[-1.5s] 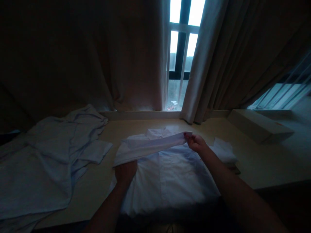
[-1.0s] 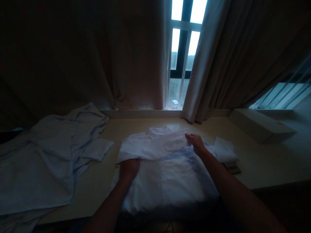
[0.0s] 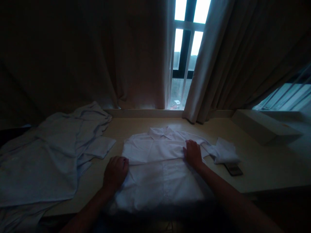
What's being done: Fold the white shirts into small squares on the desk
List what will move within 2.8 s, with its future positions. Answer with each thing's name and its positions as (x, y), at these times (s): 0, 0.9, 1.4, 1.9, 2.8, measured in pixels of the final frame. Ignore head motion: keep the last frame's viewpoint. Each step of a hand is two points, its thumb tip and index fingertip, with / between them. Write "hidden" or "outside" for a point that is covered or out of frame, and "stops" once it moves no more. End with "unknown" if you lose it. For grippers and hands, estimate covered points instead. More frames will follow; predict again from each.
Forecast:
left hand: (128, 161)/(127, 161) (139, 153)/(136, 144) stops
right hand: (184, 148)/(185, 141) (178, 156)/(181, 148) (200, 155)/(201, 151) (236, 157)/(232, 151) (224, 129)/(221, 127)

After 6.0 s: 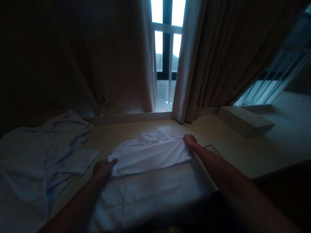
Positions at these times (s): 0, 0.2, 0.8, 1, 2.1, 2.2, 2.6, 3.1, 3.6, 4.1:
white collared shirt: (153, 178) (154, 178) (154, 177) (154, 177) (154, 176) (154, 175) (154, 174) (154, 172) (151, 171) (155, 174)
left hand: (118, 160)/(114, 163) (118, 158)/(113, 161) (118, 160)/(111, 155) (119, 159)/(115, 152) (132, 160)/(126, 151) (132, 161)/(126, 151) (132, 160)/(126, 150) (133, 153)/(128, 145) (130, 153)/(126, 145) (131, 173)/(130, 161)
right hand: (184, 138)/(185, 138) (184, 142)/(183, 138) (194, 160)/(193, 161) (189, 149)/(187, 146) (177, 154)/(178, 147) (177, 155)/(179, 147) (176, 153)/(178, 145) (175, 152)/(179, 143) (174, 151)/(179, 142) (189, 155)/(191, 148)

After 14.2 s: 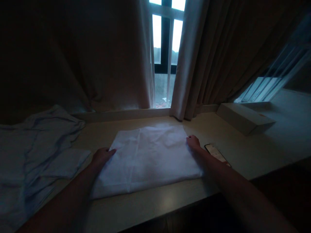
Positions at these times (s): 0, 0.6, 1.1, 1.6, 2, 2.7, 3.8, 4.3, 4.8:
white collared shirt: (151, 159) (148, 167) (147, 167) (142, 167) (147, 164) stops
right hand: (187, 138)/(188, 138) (189, 139)/(188, 137) (185, 141)/(185, 136) (166, 137)/(165, 133) (152, 142)/(152, 136) (175, 137)/(178, 132) (182, 165)/(182, 154) stops

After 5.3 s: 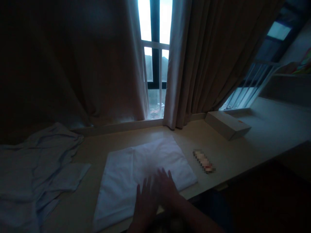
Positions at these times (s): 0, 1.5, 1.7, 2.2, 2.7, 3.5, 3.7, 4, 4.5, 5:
left hand: (155, 197)/(158, 182) (118, 182)/(110, 173) (119, 180)/(110, 172) (119, 176)/(107, 171) (110, 176)/(104, 177) (110, 177)/(103, 176) (111, 177)/(103, 177) (110, 178)/(104, 176) (111, 177)/(107, 171) (120, 178)/(115, 171)

